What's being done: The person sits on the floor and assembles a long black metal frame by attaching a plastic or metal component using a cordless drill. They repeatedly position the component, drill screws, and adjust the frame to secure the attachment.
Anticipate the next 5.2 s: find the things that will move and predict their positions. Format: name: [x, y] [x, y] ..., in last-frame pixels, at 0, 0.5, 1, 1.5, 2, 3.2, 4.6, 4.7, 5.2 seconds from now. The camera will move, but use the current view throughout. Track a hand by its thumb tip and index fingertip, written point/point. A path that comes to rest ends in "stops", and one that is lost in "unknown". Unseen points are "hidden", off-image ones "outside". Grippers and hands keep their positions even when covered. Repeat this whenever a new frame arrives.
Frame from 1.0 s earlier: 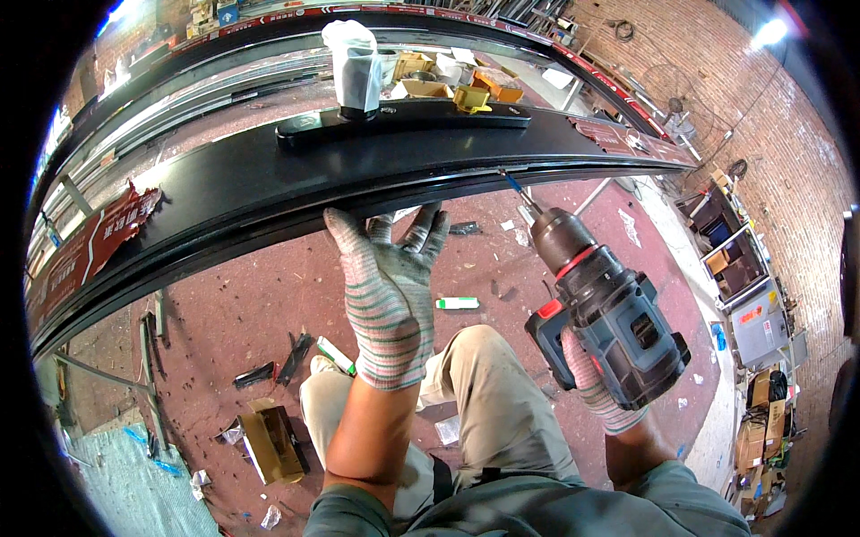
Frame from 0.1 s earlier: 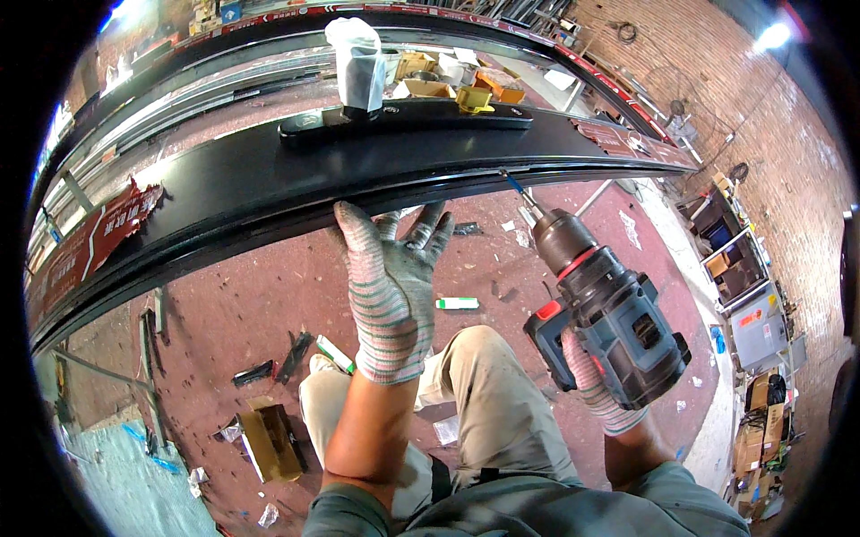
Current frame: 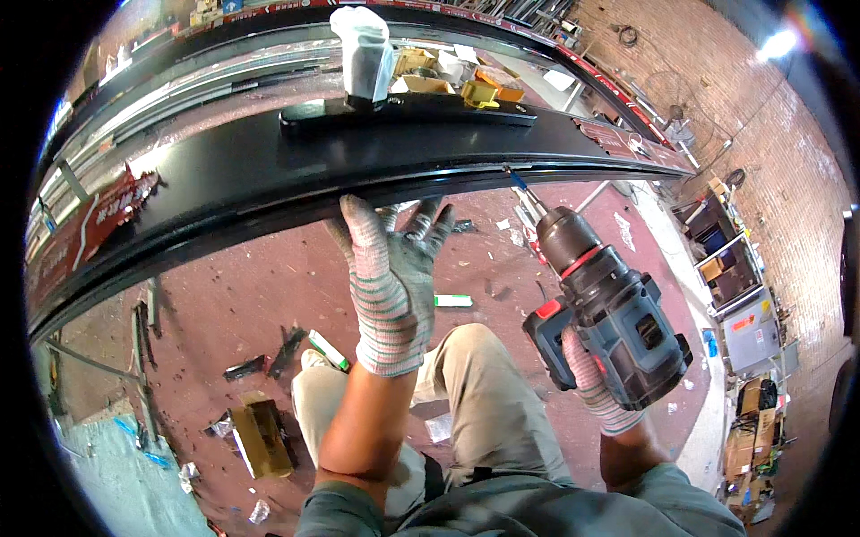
grey and red cordless drill: [607, 310] [625, 302] [634, 298] [638, 306] [634, 305] [631, 300] [582, 312] [570, 328] [675, 260]
left hand: [340, 206]/[370, 163] [355, 194]/[372, 172] [362, 191]/[378, 172] [360, 198]/[376, 170] [356, 193]/[374, 171] [355, 196]/[371, 170] [343, 204]/[373, 168] [349, 197]/[378, 163] [377, 129]/[391, 155]
right hand: [563, 347]/[604, 289] [565, 336]/[579, 312] [571, 330]/[573, 299] [571, 337]/[591, 300] [566, 336]/[609, 290] [567, 329]/[593, 290] [556, 331]/[567, 296] [555, 344]/[558, 308] [644, 302]/[661, 266]

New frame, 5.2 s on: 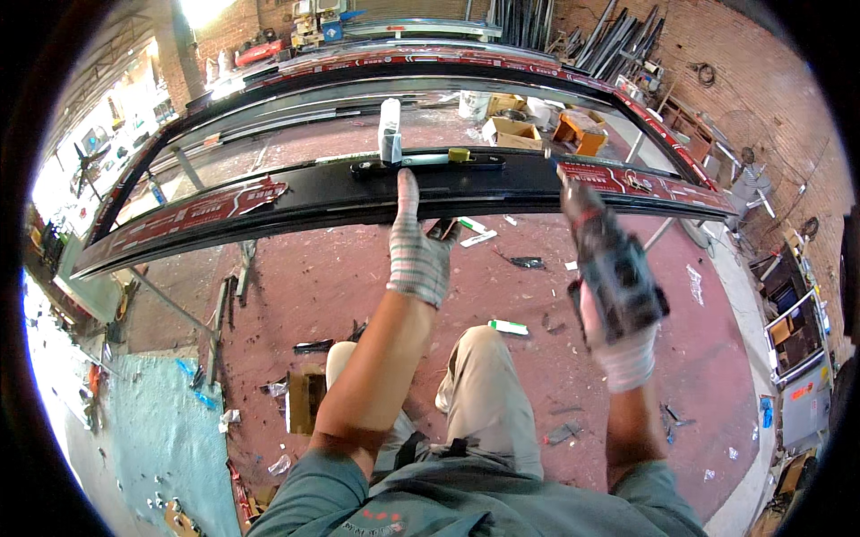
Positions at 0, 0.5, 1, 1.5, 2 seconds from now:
grey and red cordless drill: [609, 264] [593, 131] [629, 309] [506, 382] [501, 390]
left hand: [399, 176]/[423, 190] [419, 160]/[413, 174] [426, 180]/[427, 199] [479, 178]/[467, 128] [477, 204]/[460, 144]
right hand: [580, 297]/[590, 267] [542, 124]/[548, 98] [598, 310]/[607, 273] [499, 392]/[503, 363] [503, 395]/[503, 373]

